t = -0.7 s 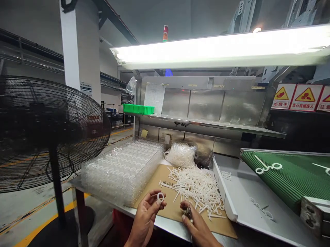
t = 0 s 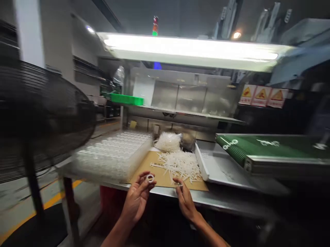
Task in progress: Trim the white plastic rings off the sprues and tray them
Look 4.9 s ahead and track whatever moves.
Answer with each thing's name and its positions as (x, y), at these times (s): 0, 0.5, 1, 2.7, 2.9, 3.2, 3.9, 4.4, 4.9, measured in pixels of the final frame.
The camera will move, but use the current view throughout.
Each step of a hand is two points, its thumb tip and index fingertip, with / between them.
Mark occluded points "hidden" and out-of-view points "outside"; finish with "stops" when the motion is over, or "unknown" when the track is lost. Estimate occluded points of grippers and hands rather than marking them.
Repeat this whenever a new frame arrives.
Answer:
side cutters with cream handles: (179, 185) outside outside hidden (178, 174) (175, 170) (176, 176) (174, 178) (174, 179)
white plastic ring: (150, 178) (150, 186) (159, 181) hidden hidden hidden hidden hidden hidden
left hand: (150, 180)/(147, 173) (154, 188)/(151, 180) (160, 181)/(160, 179) (115, 136)/(115, 135) (124, 133)/(123, 132) (156, 152)/(157, 149) (177, 147)/(179, 146) (156, 157)/(157, 157) (160, 164)/(161, 162)
right hand: (176, 186)/(172, 180) outside outside unknown

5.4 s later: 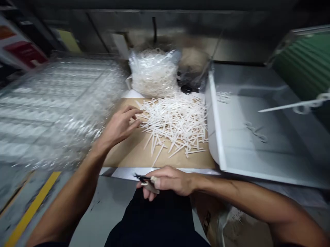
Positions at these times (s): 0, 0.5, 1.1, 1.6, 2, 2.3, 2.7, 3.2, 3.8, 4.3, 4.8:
side cutters with cream handles: (148, 183) (141, 187) (154, 180) (151, 165) (149, 163) (150, 162) (151, 163) (160, 150) (171, 136) (171, 134) (158, 153)
white sprue with rings: (304, 106) (304, 106) (229, 80) (133, 139) (133, 149) (134, 151) (137, 153) (138, 157) (152, 153) (154, 149) (145, 146)
left hand: (142, 120)/(145, 113) (239, 110)/(241, 102) (231, 95)/(224, 89) (137, 139)/(136, 139) (135, 148)/(136, 156) (135, 149)/(137, 157) (138, 151)/(139, 150) (143, 155)/(145, 150) (145, 158)/(145, 145) (148, 160)/(147, 151) (143, 150)/(136, 141)
right hand: (154, 184)/(137, 191) (147, 194)/(144, 195) (158, 182)/(144, 189) (158, 163)/(143, 174) (156, 164)/(143, 171) (155, 164)/(144, 171) (155, 166)/(146, 175) (159, 160)/(154, 156) (161, 147)/(164, 142) (163, 145)/(163, 140) (160, 156)/(157, 159)

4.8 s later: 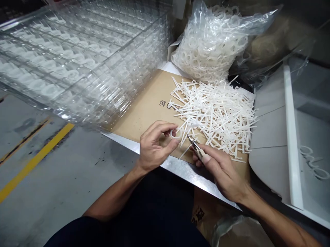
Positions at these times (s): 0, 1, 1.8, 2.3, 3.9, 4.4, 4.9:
side cutters with cream handles: (197, 148) (197, 149) (197, 149) (192, 148) (194, 152) (192, 152) (190, 152)
white sprue with rings: (185, 135) (192, 136) hidden hidden hidden hidden hidden
white plastic ring: hidden hidden (181, 137) (178, 135) (168, 134) (21, 40) hidden
left hand: (179, 139)/(178, 126) (183, 142)/(186, 130) (184, 142)/(188, 132) (182, 142)/(181, 128) (173, 141)/(175, 125) (47, 55)/outside (123, 39)/(132, 36)
right hand: (202, 154)/(191, 154) (200, 153)/(192, 157) (199, 154)/(195, 162) (196, 155)/(192, 162) (196, 158)/(189, 156) unknown

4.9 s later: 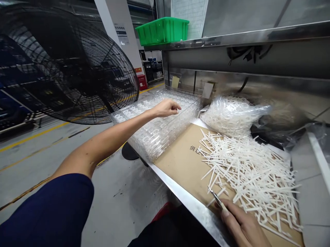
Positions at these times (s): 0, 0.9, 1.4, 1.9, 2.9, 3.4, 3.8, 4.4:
side cutters with cream handles: (218, 200) (215, 203) (213, 204) (210, 208) (215, 204) (218, 202) (219, 200) (222, 197)
white sprue with rings: hidden hidden hidden (199, 161) (200, 182) (209, 170) (211, 170) (211, 176)
left hand: (177, 112)/(181, 110) (242, 180)/(253, 188) (247, 188)/(248, 191) (209, 158)/(199, 156) (192, 176)/(197, 172) (207, 185)/(202, 167) (210, 182)/(205, 166) (212, 188)/(209, 171)
right hand: (221, 209)/(213, 202) (219, 210)/(213, 211) (216, 213)/(215, 214) (216, 219)/(212, 213) (220, 211)/(212, 205) unknown

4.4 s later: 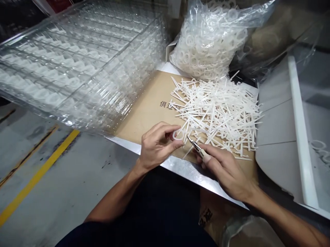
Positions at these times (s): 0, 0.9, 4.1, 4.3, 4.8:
side cutters with cream handles: (198, 149) (200, 150) (195, 153) (188, 155) (177, 167)
left hand: (187, 145)/(183, 128) (189, 147)/(187, 131) (70, 20)/(65, 19) outside/(113, 6) (206, 102)/(211, 103)
right hand: (202, 154)/(194, 157) (203, 154)/(197, 159) (197, 158)/(189, 157) (195, 160)/(190, 162) (185, 177)/(184, 166)

